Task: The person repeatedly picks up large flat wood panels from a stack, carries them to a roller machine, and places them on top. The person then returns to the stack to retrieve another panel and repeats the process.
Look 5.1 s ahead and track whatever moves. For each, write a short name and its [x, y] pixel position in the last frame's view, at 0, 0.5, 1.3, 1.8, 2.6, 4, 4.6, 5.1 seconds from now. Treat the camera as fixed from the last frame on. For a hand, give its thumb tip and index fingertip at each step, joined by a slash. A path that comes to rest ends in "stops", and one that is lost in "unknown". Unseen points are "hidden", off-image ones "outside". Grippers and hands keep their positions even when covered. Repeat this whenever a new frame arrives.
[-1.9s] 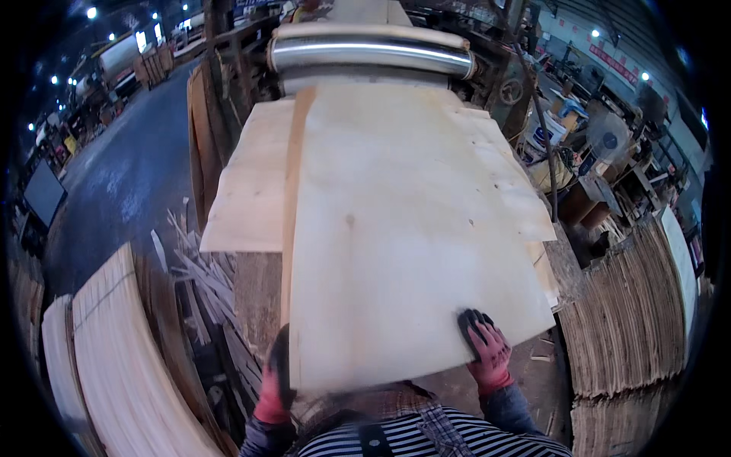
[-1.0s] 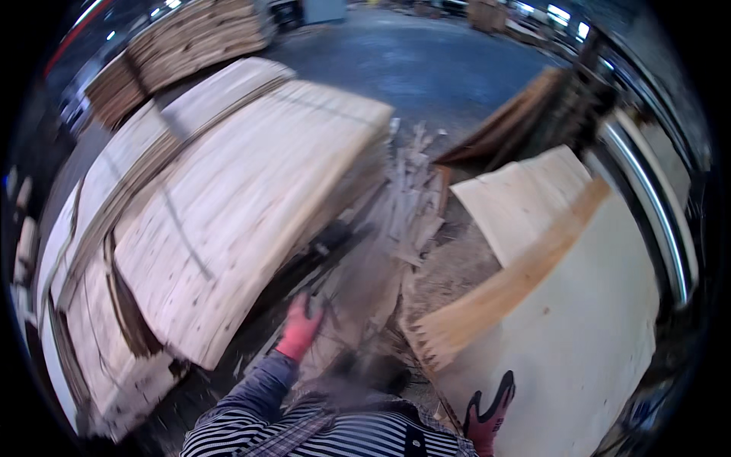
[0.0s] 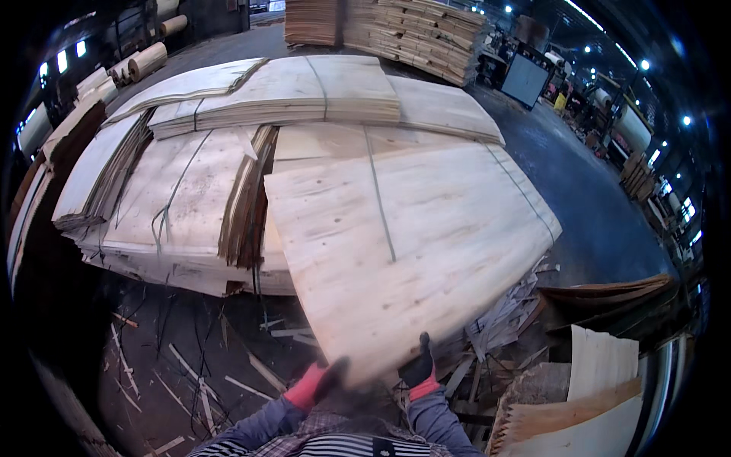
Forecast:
knotty veneer panel bundle: [405, 240] [300, 156] [304, 152] [380, 269] [419, 243] outside [564, 437] [564, 437]
pale veneer panel with small knots: hidden hidden hidden hidden [335, 173] [335, 173] [335, 173] [351, 179]
left hand: [343, 360]/[343, 357] [280, 262]/[270, 251] [285, 247]/[287, 256] [276, 324]/[291, 322] [311, 280]/[311, 283] [500, 422]/[520, 398] [300, 252]/[273, 237] [271, 233]/[270, 211]
right hand: [429, 333]/[407, 327] [354, 249]/[345, 253] [358, 249]/[352, 249] [456, 378]/[451, 385] [471, 417]/[467, 421] unknown

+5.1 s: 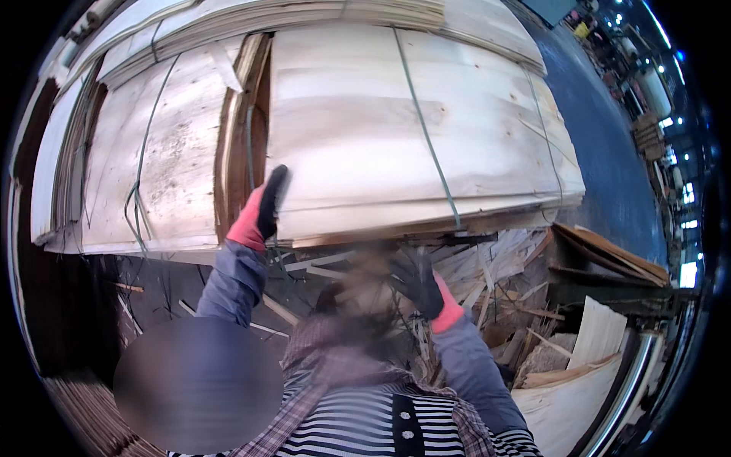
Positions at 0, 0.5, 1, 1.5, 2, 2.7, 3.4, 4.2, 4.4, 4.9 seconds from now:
pale veneer panel with small knots: [405, 126] [434, 182] [494, 281] [536, 353] [552, 437] [523, 444] [533, 430] [547, 446] stops
left hand: [287, 200]/[281, 169] [345, 362]/[361, 346] [346, 282]/[335, 272] [393, 341]/[391, 332] [496, 409]/[494, 399] [526, 387]/[535, 368] [501, 453]/[510, 441] outside [553, 413]/[568, 399] [570, 362]/[568, 362]
right hand: [419, 255]/[402, 247] [479, 313]/[459, 309] [524, 423]/[528, 413] outside outside outside outside outside outside outside

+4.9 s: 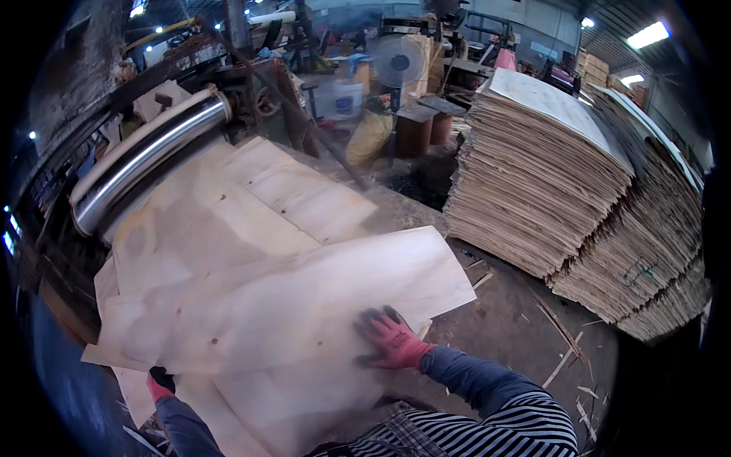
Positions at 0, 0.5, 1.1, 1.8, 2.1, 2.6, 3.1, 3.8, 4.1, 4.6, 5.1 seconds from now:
narrow veneer strip with knots: [291, 303] [243, 333] [187, 357] [248, 293] [254, 289] [127, 315] [117, 275] [94, 307] hidden hidden hidden
narrow two-tone veneer strip: hidden hidden hidden hidden hidden hidden [233, 266] [256, 367] [191, 378] [148, 263] [112, 294]
pale veneer sheet with brown patch: hidden hidden hidden hidden hidden hidden hidden hidden hidden [239, 368] [210, 372]
left hand: [162, 367]/[165, 371] [144, 385]/[142, 375] [132, 384]/[132, 370] [208, 330]/[181, 318] [233, 372]/[205, 355] [281, 437]/[242, 428] [287, 447]/[255, 445] outside outside outside outside
right hand: [369, 361]/[363, 322] [377, 361]/[365, 320] [388, 345]/[384, 307] [457, 321]/[477, 294] [488, 320]/[474, 320] [273, 349]/[277, 367] [219, 321]/[213, 316] [419, 415]/[413, 399] [345, 419]/[316, 405] [203, 304]/[189, 283] [313, 404]/[285, 379]

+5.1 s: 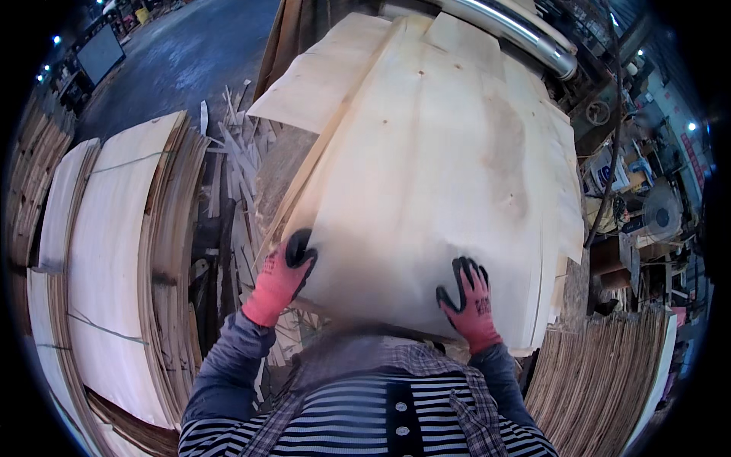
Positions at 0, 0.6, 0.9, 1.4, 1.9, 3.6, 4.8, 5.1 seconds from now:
pale veneer sheet with brown patch: [428, 183] [436, 186] [487, 110] [499, 69] hidden hidden hidden hidden
second pale veneer sheet with brown patch: hidden hidden [406, 260] [406, 260] [413, 174] [533, 70] hidden hidden
brown knotty veneer sheet: hidden hidden hidden hidden hidden [504, 214] [456, 190] [505, 167]
left hand: [317, 259]/[301, 229] [262, 247]/[262, 224] [281, 259]/[277, 245] [268, 263]/[267, 242] [298, 224]/[301, 171] [250, 237]/[261, 203] [249, 257]/[264, 259] [297, 261]/[300, 241]
right hand: [441, 299]/[460, 263] [457, 353]/[468, 317] [465, 236]/[469, 208] [428, 212]/[441, 181] [478, 338]/[493, 304] [444, 360]/[476, 318] [551, 404]/[542, 405] [430, 339]/[445, 305]

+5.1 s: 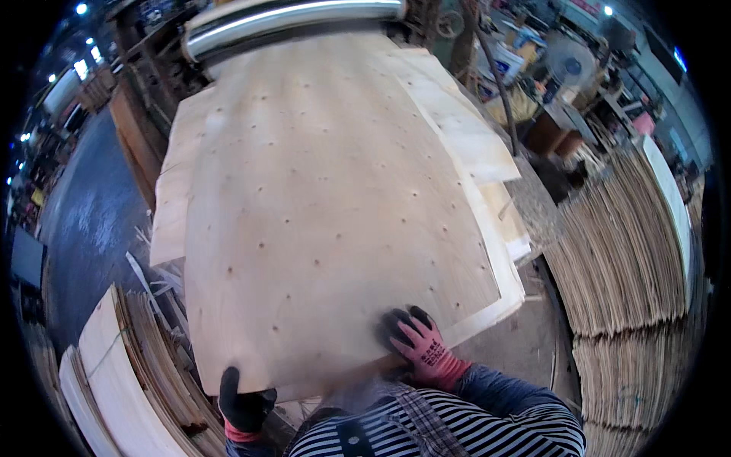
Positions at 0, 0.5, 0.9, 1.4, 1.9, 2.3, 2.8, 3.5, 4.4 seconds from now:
pale veneer panel with small knots: hidden [315, 231] [315, 231] [285, 281] [272, 179] [279, 85] [234, 81] hidden hidden
brown knotty veneer sheet: [331, 200] [294, 94] [256, 85] hidden hidden hidden hidden hidden hidden
pale veneer sheet with central knot: hidden hidden hidden hidden [343, 336] [343, 336] [297, 243] [261, 168] [245, 83]
pale veneer sheet with one oval knot: hidden hidden hidden hidden hidden hidden hidden [328, 334] [317, 232]
left hand: [243, 387]/[238, 367] [234, 356]/[221, 337] [275, 377]/[244, 358] [244, 377]/[229, 354] [245, 372]/[237, 355] [255, 371]/[240, 359] [238, 375]/[228, 349] [256, 374]/[237, 363] [243, 392]/[223, 355]
right hand: [402, 367]/[392, 333] [339, 167]/[334, 143] [368, 272]/[364, 236] [419, 363]/[414, 323] [398, 273]/[376, 244] [321, 171]/[321, 143] [419, 361]/[411, 326] [389, 259]/[376, 229] [415, 357]/[403, 326]

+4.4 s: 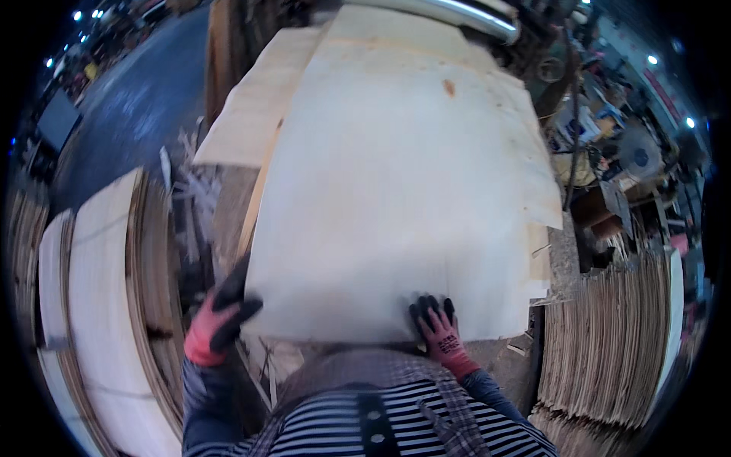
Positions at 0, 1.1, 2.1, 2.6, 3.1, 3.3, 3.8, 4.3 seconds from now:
pale veneer sheet with one oval knot: [394, 189] [399, 72] hidden hidden hidden hidden hidden hidden
pale veneer sheet with three large knots: hidden [368, 219] [365, 180] [411, 64] [410, 17] [410, 17] hidden hidden
plain split veneer sheet: hidden hidden hidden [371, 220] [399, 180] [401, 179] [423, 144] [411, 80]
left hand: [255, 308]/[249, 264] [263, 298]/[251, 280] [244, 276]/[235, 253] [253, 300]/[240, 278] [260, 283]/[261, 268] [251, 259]/[258, 245] [247, 295]/[240, 277] [265, 299]/[248, 272]
right hand: [415, 346]/[419, 313] [412, 146]/[425, 118] [437, 322]/[444, 284] [399, 147]/[406, 122] [408, 333]/[406, 309] [418, 343]/[421, 316] [463, 275]/[477, 242] [420, 153]/[429, 133]

